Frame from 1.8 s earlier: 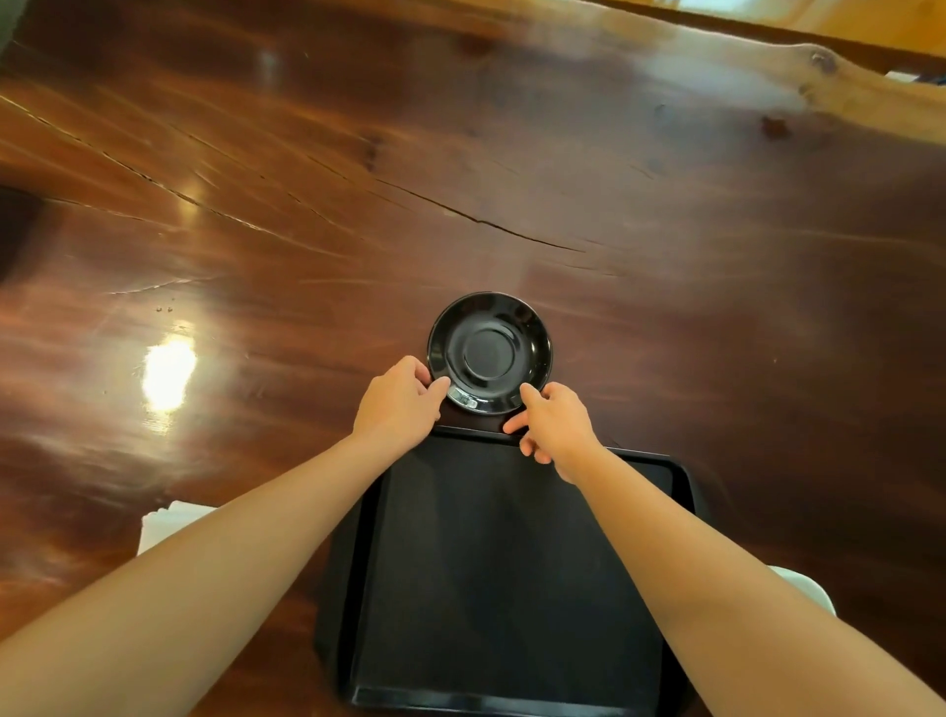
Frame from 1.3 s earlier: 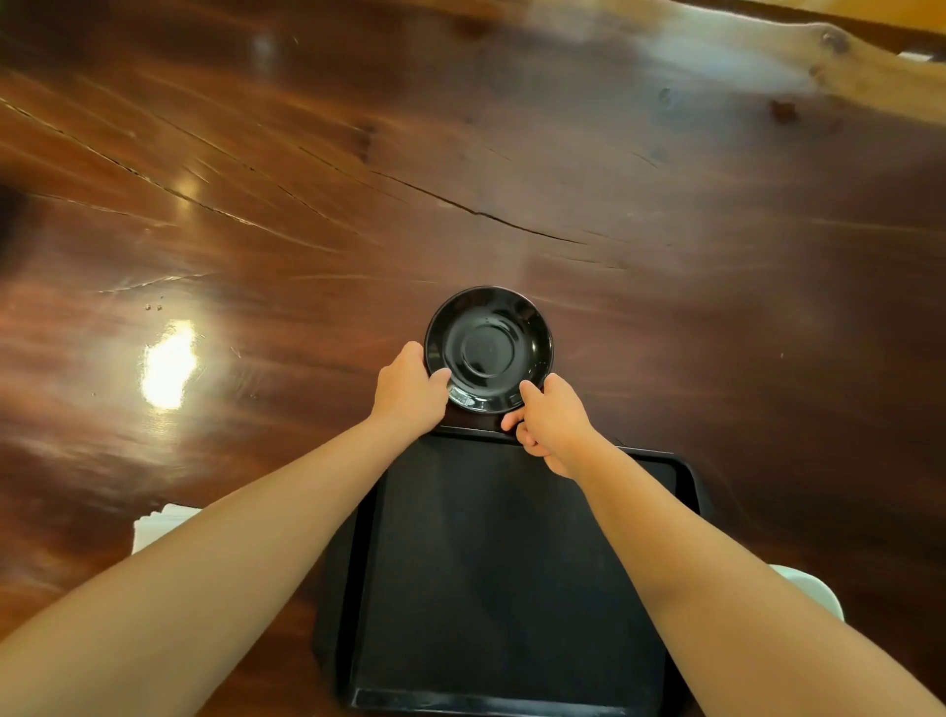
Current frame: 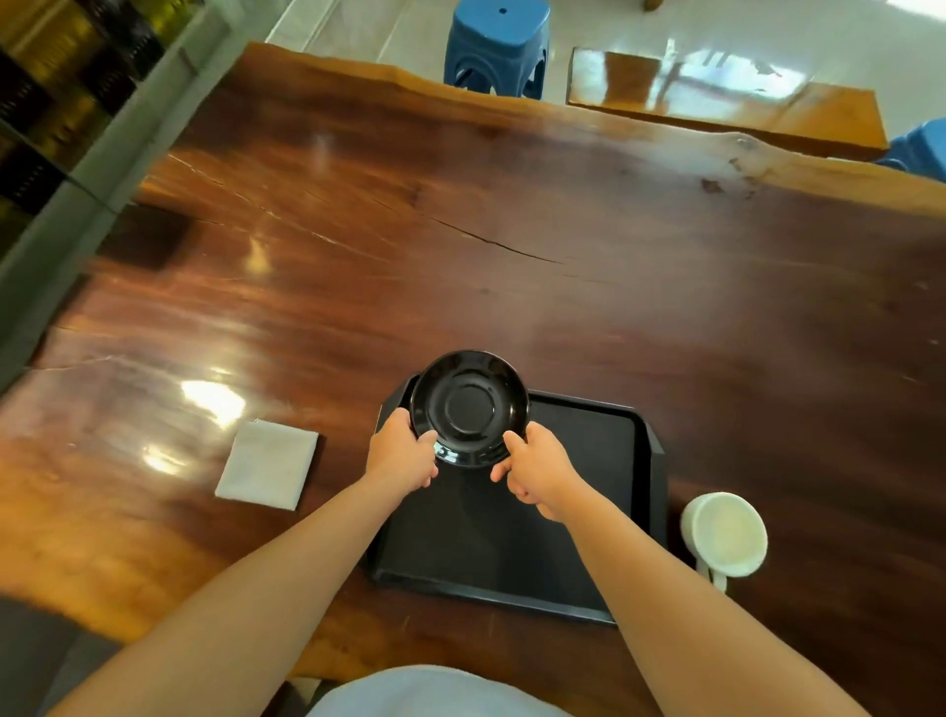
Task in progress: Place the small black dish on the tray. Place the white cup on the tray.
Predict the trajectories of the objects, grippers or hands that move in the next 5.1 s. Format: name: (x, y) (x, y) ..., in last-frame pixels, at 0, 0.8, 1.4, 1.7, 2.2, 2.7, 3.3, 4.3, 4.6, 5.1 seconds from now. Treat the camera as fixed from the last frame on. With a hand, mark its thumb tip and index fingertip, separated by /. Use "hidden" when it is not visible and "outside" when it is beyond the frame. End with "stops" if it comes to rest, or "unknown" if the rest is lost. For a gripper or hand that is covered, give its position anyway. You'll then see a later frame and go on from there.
small black dish: (469, 408) (455, 446) (457, 435) stops
left hand: (427, 430)/(420, 436) (416, 469)/(412, 473) (419, 455)/(415, 460) (419, 452)/(415, 459) (422, 449)/(415, 447) (423, 452)/(414, 450) (420, 454)/(412, 458) (307, 498)/(310, 500) (266, 523)/(270, 526) (371, 497)/(375, 507)
right hand: (514, 438)/(510, 449) (499, 472)/(497, 485) (497, 460)/(504, 470) (495, 457)/(500, 466) (495, 454)/(493, 465) (495, 457)/(493, 465) (496, 456)/(497, 464) (425, 460)/(423, 472) (374, 466)/(375, 478) (490, 479)/(485, 489)

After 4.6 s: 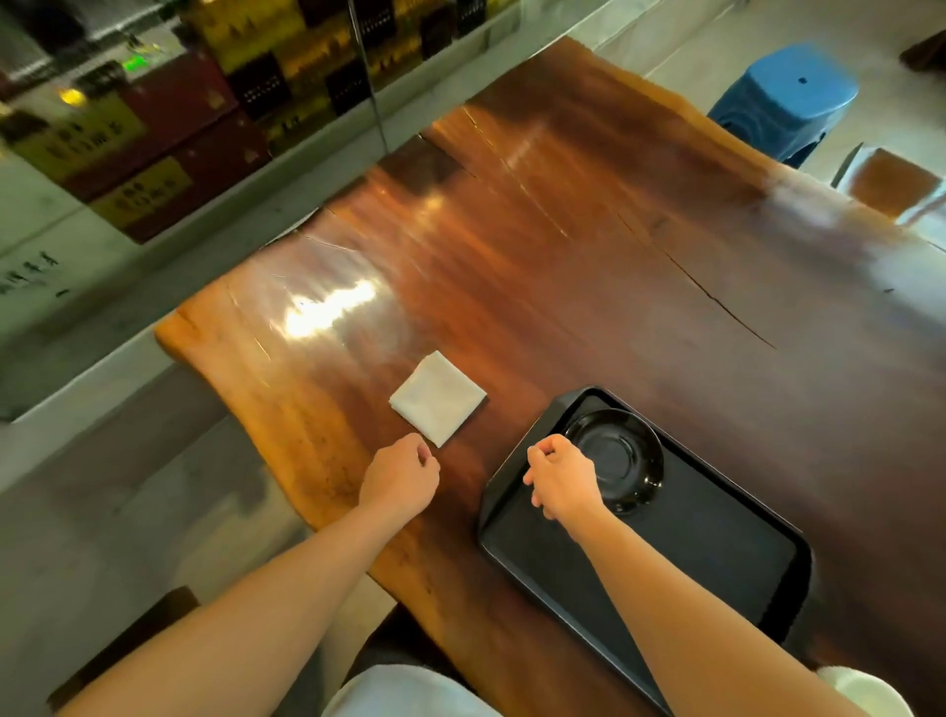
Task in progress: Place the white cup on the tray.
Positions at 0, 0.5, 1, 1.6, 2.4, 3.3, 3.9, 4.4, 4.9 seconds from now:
white cup: (868, 696) (868, 696) (868, 696) (868, 696) outside outside (766, 635) (742, 615) (754, 588)
left hand: (429, 448)/(428, 451) (532, 477)/(531, 487) (705, 631)/(701, 640) outside/(805, 714) outside/(866, 686) outside/(875, 675) (765, 700)/(756, 585) (749, 677)/(737, 564) (748, 636)/(751, 544)
right hand: (540, 450)/(532, 461) (647, 522)/(634, 529) (813, 706)/(801, 707) outside outside outside (738, 656)/(798, 613) (721, 642)/(780, 596) (733, 614)/(791, 579)

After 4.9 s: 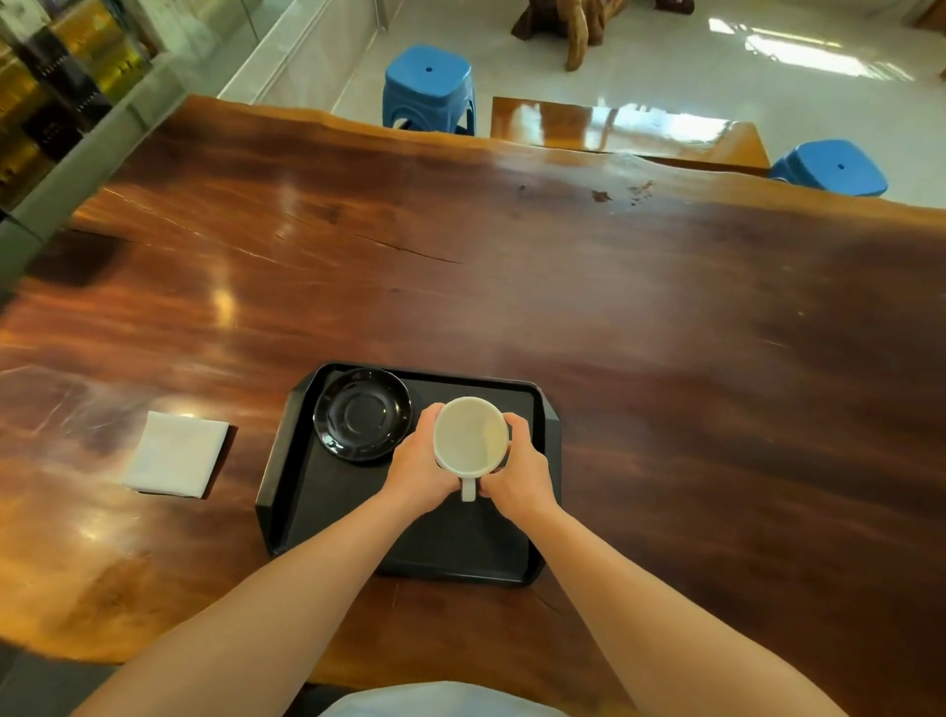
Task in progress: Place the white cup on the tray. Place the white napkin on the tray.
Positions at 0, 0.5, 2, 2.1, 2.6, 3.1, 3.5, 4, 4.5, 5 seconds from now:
folded white napkin: (176, 454) (176, 454) (176, 454) (176, 454) (176, 454) (176, 454) (176, 454) (190, 452) (185, 452) (279, 488)
left hand: (477, 474)/(454, 407) (474, 445)/(458, 396) (447, 483)/(438, 449) (441, 494)/(439, 472) (380, 519)/(380, 510) (222, 522)/(224, 523) (152, 480)/(151, 482) (163, 440)/(141, 433) (149, 431)/(155, 453) (233, 448)/(256, 470)
right hand: (468, 466)/(496, 415) (482, 449)/(496, 404) (486, 480)/(503, 433) (481, 489)/(491, 458) (420, 505)/(420, 496) (281, 507)/(275, 503) (226, 466)/(239, 448) (206, 458)/(234, 445) (187, 447)/(198, 434) (291, 493)/(288, 476)

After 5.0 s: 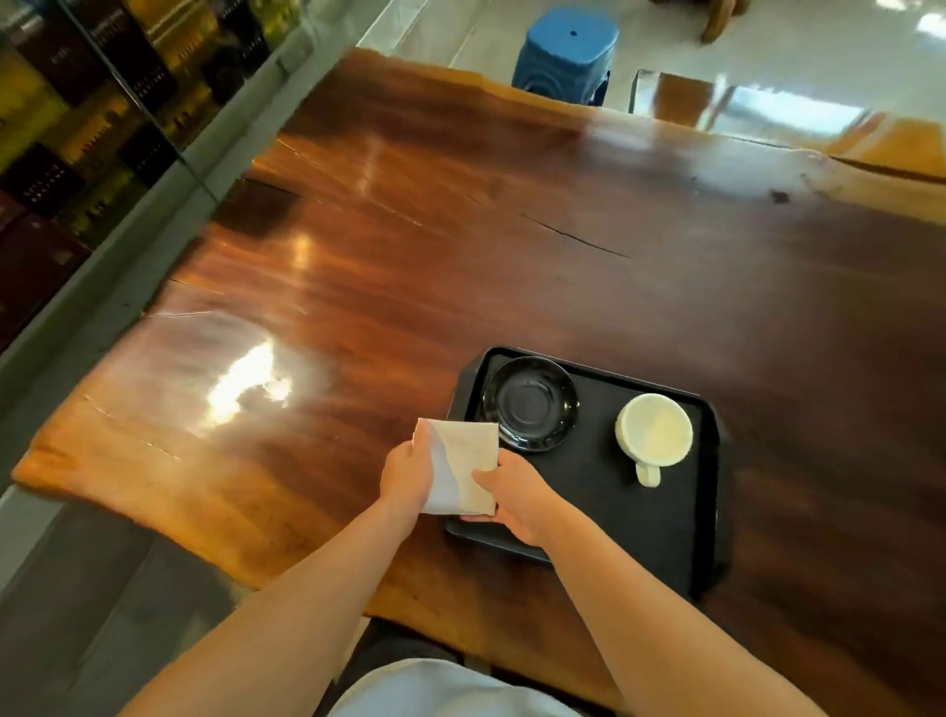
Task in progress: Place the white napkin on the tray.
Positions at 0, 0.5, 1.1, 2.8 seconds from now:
folded white napkin: (458, 467) (562, 521) (554, 527) (530, 499)
left hand: (421, 422)/(430, 445) (530, 473)/(532, 498) (520, 481)/(519, 501) (481, 502)/(476, 476)
right hand: (475, 476)/(467, 457) (593, 510)/(582, 511) (589, 519)/(574, 525) (533, 514)/(559, 529)

